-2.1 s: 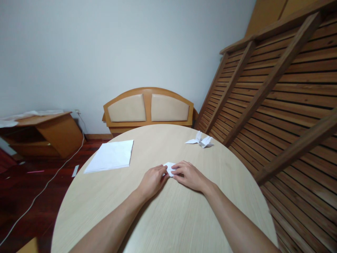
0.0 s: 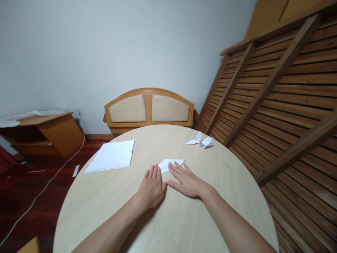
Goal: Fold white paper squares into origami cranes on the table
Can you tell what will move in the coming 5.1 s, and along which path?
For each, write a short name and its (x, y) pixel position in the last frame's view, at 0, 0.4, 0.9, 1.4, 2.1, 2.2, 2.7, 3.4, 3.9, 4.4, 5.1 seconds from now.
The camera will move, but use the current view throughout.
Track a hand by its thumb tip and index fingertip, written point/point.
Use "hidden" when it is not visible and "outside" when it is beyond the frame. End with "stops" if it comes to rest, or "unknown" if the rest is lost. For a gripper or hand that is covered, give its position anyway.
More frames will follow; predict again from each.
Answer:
folded white paper: (167, 165) (166, 163) (170, 167) (172, 168) (172, 168) (171, 170) (171, 173) (170, 169) (171, 170) (172, 169) (165, 169)
left hand: (165, 181)/(160, 169) (169, 182)/(171, 170) (172, 180)/(173, 179) (173, 183)/(173, 178) (173, 184)/(173, 178) (173, 184)/(173, 177) (169, 180)/(172, 169) (171, 178)/(169, 167) (173, 181)/(172, 167) (172, 181)/(171, 167) (161, 176)/(159, 162)
right hand: (168, 183)/(167, 166) (171, 178)/(167, 167) (175, 172)/(173, 172) (176, 171)/(171, 166) (175, 171)/(169, 164) (174, 171)/(168, 167) (174, 178)/(166, 168) (175, 174)/(171, 168) (175, 173)/(170, 165) (173, 175)/(173, 161) unknown

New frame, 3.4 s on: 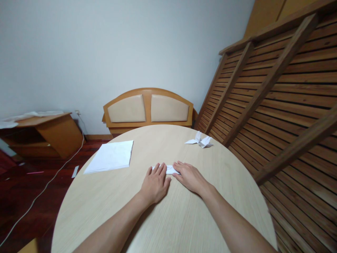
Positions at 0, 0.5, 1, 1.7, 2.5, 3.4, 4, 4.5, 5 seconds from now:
folded white paper: (169, 169) (170, 170) (171, 169) (164, 169) (170, 173) stops
left hand: (170, 178)/(168, 167) (172, 181)/(171, 167) (171, 181)/(170, 167) (160, 176)/(158, 162) (166, 176)/(171, 177) (166, 175)/(169, 176) stops

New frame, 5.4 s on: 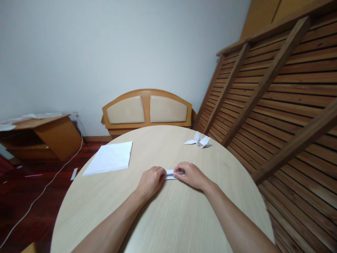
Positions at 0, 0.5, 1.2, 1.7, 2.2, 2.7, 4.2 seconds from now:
folded white paper: (170, 174) (164, 161) (167, 164) (165, 164) (168, 168) stops
left hand: (162, 175)/(165, 176) (160, 164)/(160, 164) (169, 168)/(166, 166) (169, 167)/(164, 166) (168, 165)/(166, 169) (170, 168)/(167, 169) (166, 166)/(163, 167)
right hand: (175, 174)/(175, 174) (170, 166)/(174, 162) (170, 167)/(170, 166) (168, 169)/(169, 169) (171, 166)/(170, 161) (169, 169)/(172, 168) (172, 167)/(169, 166)

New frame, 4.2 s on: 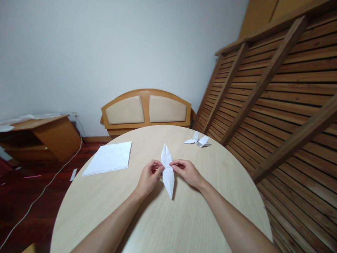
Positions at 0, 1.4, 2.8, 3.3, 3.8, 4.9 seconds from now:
folded white paper: (167, 169) (168, 169) (168, 173) (168, 172) (169, 173) (173, 181)
left hand: (165, 166)/(162, 166) (165, 168)/(166, 165) (166, 169)/(168, 172) (165, 168)/(164, 168) (168, 170)/(164, 168) (173, 176)/(170, 174)
right hand: (171, 167)/(168, 165) (172, 169)/(169, 165) (171, 169)/(174, 173) (171, 166)/(172, 172) (172, 164)/(173, 157) (169, 167)/(174, 167)

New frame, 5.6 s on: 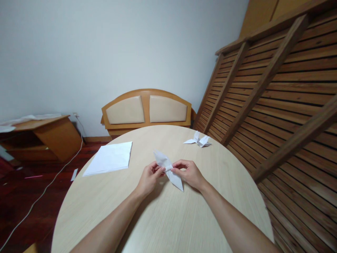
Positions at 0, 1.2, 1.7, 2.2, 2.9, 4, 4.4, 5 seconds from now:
folded white paper: (168, 169) (169, 173) (168, 167) (167, 160) (166, 158) (169, 165) (170, 166) (169, 171)

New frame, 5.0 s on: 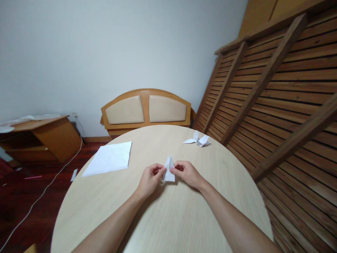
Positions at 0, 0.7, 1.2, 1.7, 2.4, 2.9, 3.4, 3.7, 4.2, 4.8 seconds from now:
folded white paper: (169, 171) (171, 177) (170, 171) (168, 162) (168, 163) (167, 161) (168, 164) stops
left hand: (169, 168)/(167, 170) (172, 175)/(170, 176) (170, 170)/(168, 171) (167, 167)/(166, 162) (166, 167)/(164, 162) (168, 169)/(164, 166) (167, 168)/(166, 167) (166, 169)/(167, 168) (168, 169)/(163, 167) (167, 168)/(162, 165)
right hand: (169, 170)/(170, 172) (170, 168)/(171, 171) (172, 164)/(169, 162) (172, 164)/(175, 162) (170, 168)/(175, 164) (171, 167)/(172, 163) (173, 168)/(171, 169) (174, 168)/(171, 169) (173, 167)/(170, 169) (171, 168)/(175, 163)

